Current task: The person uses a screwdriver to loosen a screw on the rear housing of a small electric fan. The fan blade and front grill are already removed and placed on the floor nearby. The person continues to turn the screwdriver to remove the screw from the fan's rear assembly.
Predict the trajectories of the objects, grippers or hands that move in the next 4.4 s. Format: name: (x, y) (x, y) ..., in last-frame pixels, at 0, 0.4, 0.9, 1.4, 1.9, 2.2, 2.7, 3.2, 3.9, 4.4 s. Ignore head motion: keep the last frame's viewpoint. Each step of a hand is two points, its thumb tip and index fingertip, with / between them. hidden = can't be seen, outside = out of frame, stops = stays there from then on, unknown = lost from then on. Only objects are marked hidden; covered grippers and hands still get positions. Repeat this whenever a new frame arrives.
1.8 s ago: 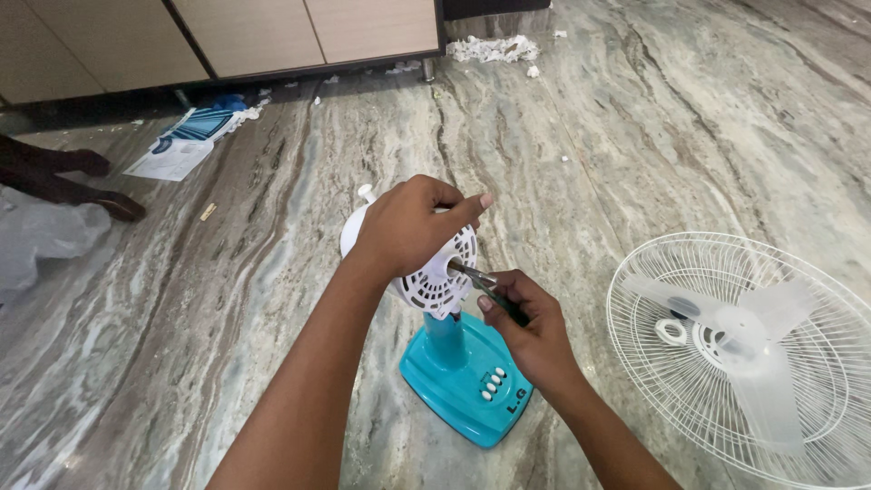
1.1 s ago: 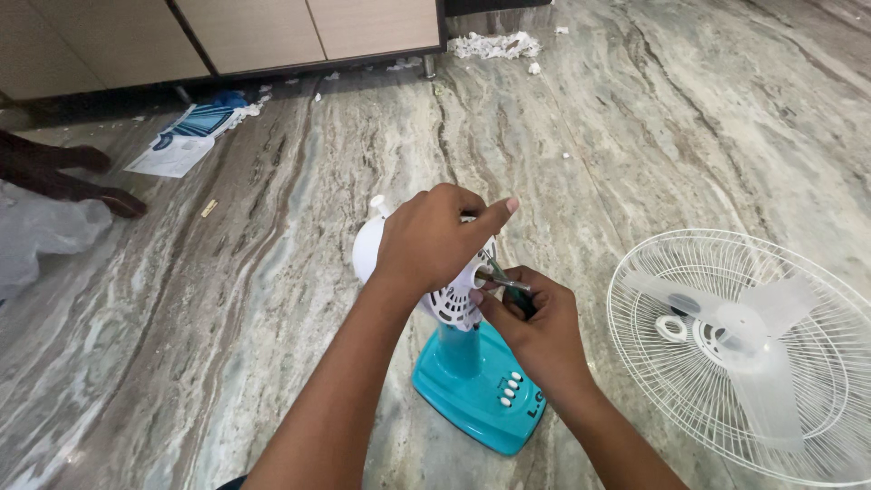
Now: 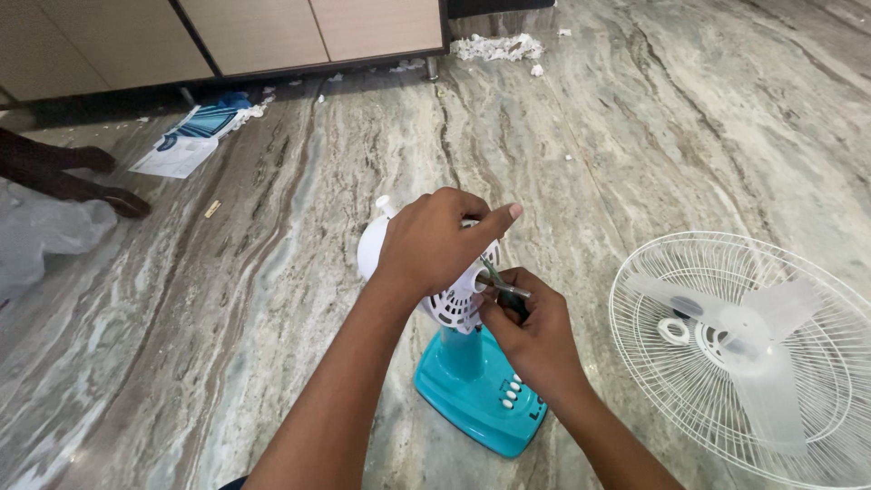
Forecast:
green-handled screwdriver: (505, 293) (541, 293) (525, 310) (520, 312) (520, 312) (521, 314) (526, 311) (519, 308) (523, 310) (543, 310)
left hand: (517, 212)/(485, 234) (504, 211)/(486, 226) (466, 202)/(462, 222) (488, 208)/(478, 225) (493, 211)/(481, 228) (493, 212)/(481, 228) (498, 214)/(485, 230) stops
right hand: (478, 301)/(479, 294) (523, 294)/(521, 290) (516, 318)/(505, 300) (509, 320)/(499, 300) (509, 320)/(501, 299) (507, 322)/(497, 292) (507, 309)/(507, 299) (510, 319)/(506, 300) (508, 315)/(508, 304) (524, 305)/(521, 298)

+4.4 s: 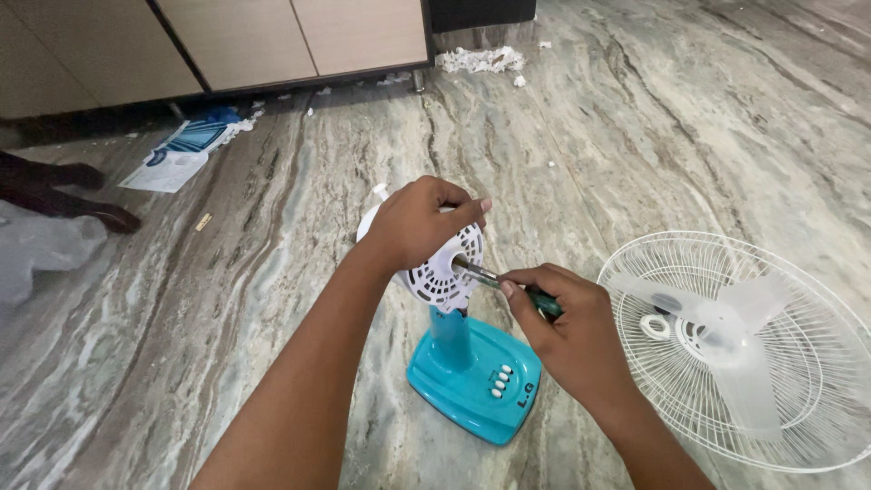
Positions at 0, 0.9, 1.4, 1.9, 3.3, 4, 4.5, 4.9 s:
green-handled screwdriver: (527, 294) (518, 295) (519, 293) (509, 293) (516, 303) stops
left hand: (486, 208)/(473, 225) (490, 208)/(475, 227) (488, 208)/(476, 225) (491, 208)/(475, 227) (461, 315)/(423, 221) stops
right hand: (509, 291)/(506, 284) (511, 284)/(500, 283) (507, 301)/(502, 287) (502, 306)/(504, 283) (505, 316)/(495, 294) (504, 308)/(499, 290) (507, 307)/(500, 283) (501, 302)/(498, 290)

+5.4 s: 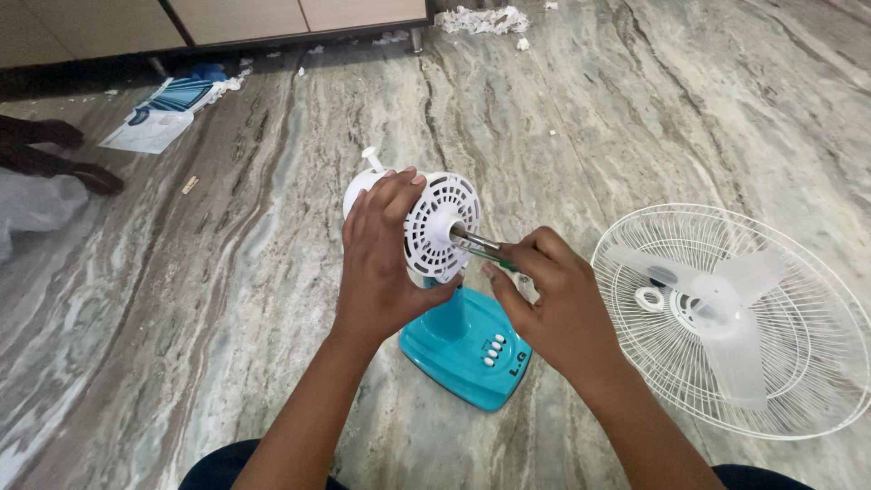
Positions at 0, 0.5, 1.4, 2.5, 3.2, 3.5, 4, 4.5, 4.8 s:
teal table fan body with white motor housing: (440, 289) (440, 287) (443, 287) (442, 285) (441, 284) (440, 286) (426, 282) stops
left hand: (456, 278)/(420, 185) (453, 281)/(422, 185) (455, 282)/(421, 185) (456, 280)/(421, 185) (456, 280)/(421, 184) (453, 281)/(420, 183) (420, 282)/(397, 171) (483, 205)/(449, 199) (470, 197)/(447, 191)
right hand: (494, 274)/(499, 256) (503, 272)/(487, 253) (497, 274)/(487, 259) (495, 270)/(486, 258) (495, 272)/(485, 258) (495, 271)/(486, 262) (495, 270)/(484, 262) (485, 279)/(470, 261) (483, 271)/(468, 255)

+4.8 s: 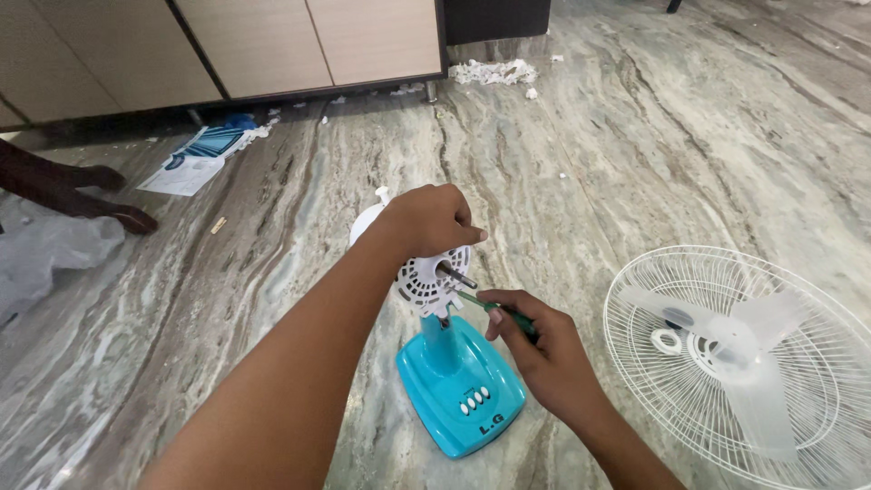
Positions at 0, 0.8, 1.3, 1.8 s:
green-handled screwdriver: (501, 312) (494, 306) (483, 306) (478, 299)

